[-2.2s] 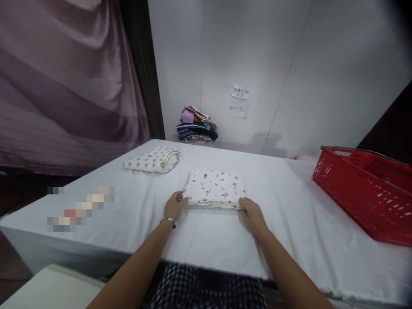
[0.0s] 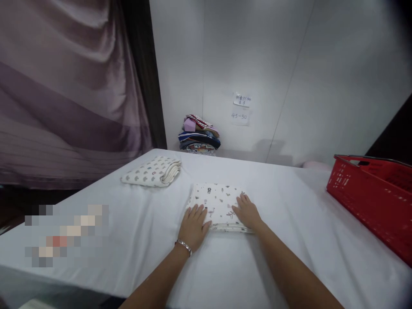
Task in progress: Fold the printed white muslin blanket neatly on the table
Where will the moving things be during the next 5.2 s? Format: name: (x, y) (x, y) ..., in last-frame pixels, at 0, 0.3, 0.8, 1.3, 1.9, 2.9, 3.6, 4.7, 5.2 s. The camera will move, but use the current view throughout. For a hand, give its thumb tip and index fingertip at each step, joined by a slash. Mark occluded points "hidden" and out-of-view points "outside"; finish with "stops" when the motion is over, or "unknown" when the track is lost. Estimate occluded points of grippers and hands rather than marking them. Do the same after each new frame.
white muslin blanket with small mixed prints: (220, 206) (222, 206) (219, 206) (219, 206) (221, 206) (220, 206) (225, 209) (224, 205) (238, 224)
left hand: (210, 222)/(209, 211) (212, 207)/(208, 199) (209, 204)/(202, 195) (212, 200)/(205, 190) (211, 196)/(202, 187) (194, 206)/(190, 198) (200, 223)/(194, 210) (198, 232)/(215, 217) (194, 204)/(200, 178)
right hand: (235, 206)/(236, 198) (234, 207)/(237, 198) (222, 198)/(226, 187) (221, 197)/(224, 188) (230, 195)/(233, 188) (252, 229)/(251, 215) (262, 225)/(258, 211) (263, 217)/(254, 206) (285, 177)/(275, 161)

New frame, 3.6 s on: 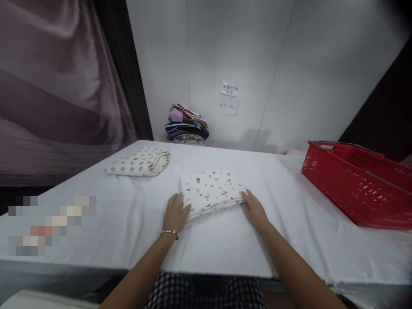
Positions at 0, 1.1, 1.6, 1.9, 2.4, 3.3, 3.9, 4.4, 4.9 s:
white muslin blanket with small mixed prints: (212, 192) (211, 189) (221, 200) (218, 216) (216, 221) (216, 221) (215, 220) (215, 218) (213, 217)
left hand: (189, 205)/(183, 195) (188, 213)/(203, 200) (181, 185)/(187, 163) (186, 193)/(189, 187) (197, 194)/(196, 192) (193, 196)/(197, 197) (190, 189)/(191, 194) (187, 191)/(188, 193) (202, 208)/(202, 197)
right hand: (245, 203)/(242, 192) (246, 196)/(238, 188) (262, 159)/(254, 145) (237, 175)/(234, 170) (221, 186)/(216, 183) (220, 187)/(217, 187) (217, 183)/(217, 185) (203, 200)/(202, 189) (203, 199)/(202, 188)

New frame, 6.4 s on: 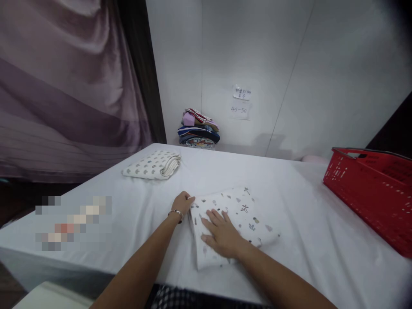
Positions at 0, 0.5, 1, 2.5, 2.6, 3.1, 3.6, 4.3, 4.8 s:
white muslin blanket with small mixed prints: (230, 224) (229, 224) (230, 223) (228, 224) (228, 223) (236, 207) (236, 207) (251, 198) (247, 195)
left hand: (194, 197)/(190, 199) (193, 197)/(193, 198) (210, 211)/(209, 202) (203, 198)/(201, 195) (202, 197)/(200, 197) (204, 207)/(204, 208) (211, 215)/(210, 216) (214, 198)/(218, 188) (214, 201)/(219, 199)
right hand: (205, 237)/(203, 219) (189, 257)/(189, 229) (192, 261)/(191, 229) (268, 231)/(268, 218) (267, 230)/(268, 217) (260, 183)/(263, 175) (257, 213)/(261, 200) (255, 230)/(249, 217) (275, 224)/(260, 211)

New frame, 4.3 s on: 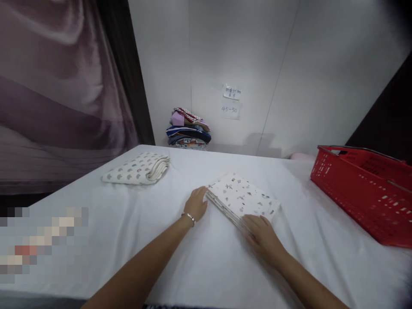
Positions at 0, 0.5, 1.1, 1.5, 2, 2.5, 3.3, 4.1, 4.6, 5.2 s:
white muslin blanket with small mixed prints: (243, 200) (238, 197) (232, 200) stops
left hand: (205, 202)/(209, 191) (205, 205)/(210, 202) (212, 219)/(212, 214) (215, 218)/(216, 216) (215, 218)/(216, 216) (216, 218)/(217, 216) (216, 218)/(217, 216) (217, 219)/(217, 215) stops
right hand: (248, 233)/(241, 219) (267, 225)/(252, 212) (261, 218)/(254, 209) (257, 216)/(253, 213) (259, 218)/(254, 216) (259, 216)/(254, 214) (262, 216)/(256, 214) (260, 218)/(255, 215) (262, 220)/(257, 218) (261, 220)/(256, 215)

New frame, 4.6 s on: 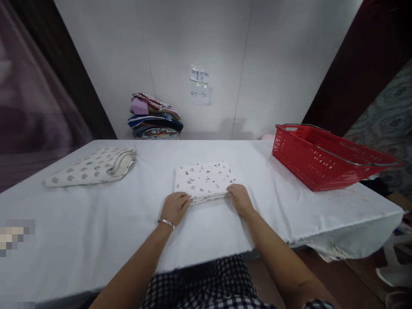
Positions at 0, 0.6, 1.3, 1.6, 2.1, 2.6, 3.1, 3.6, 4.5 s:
left hand: (190, 200)/(192, 198) (191, 202)/(191, 197) (191, 201)/(192, 198) (191, 201)/(192, 198) (191, 201)/(193, 198) (200, 201)/(201, 195) (209, 199)/(214, 192) (211, 197)/(213, 192) (205, 193)/(208, 190)
right hand: (231, 193)/(227, 192) (230, 193)/(226, 190) (231, 193)/(225, 190) (231, 193)/(225, 190) (233, 191)/(227, 188) (232, 192)/(227, 190) (245, 187)/(241, 184) (239, 184)/(240, 189) (238, 182)/(241, 186)

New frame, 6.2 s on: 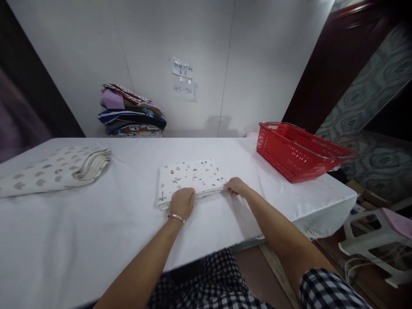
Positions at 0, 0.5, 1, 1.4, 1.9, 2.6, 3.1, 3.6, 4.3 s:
left hand: (193, 194)/(196, 193) (193, 194)/(196, 193) (193, 194)/(195, 193) (193, 194)/(196, 193) (193, 195)/(196, 193) (191, 198)/(196, 194) (190, 200)/(194, 195) (190, 200)/(194, 195) (173, 206)/(171, 194)

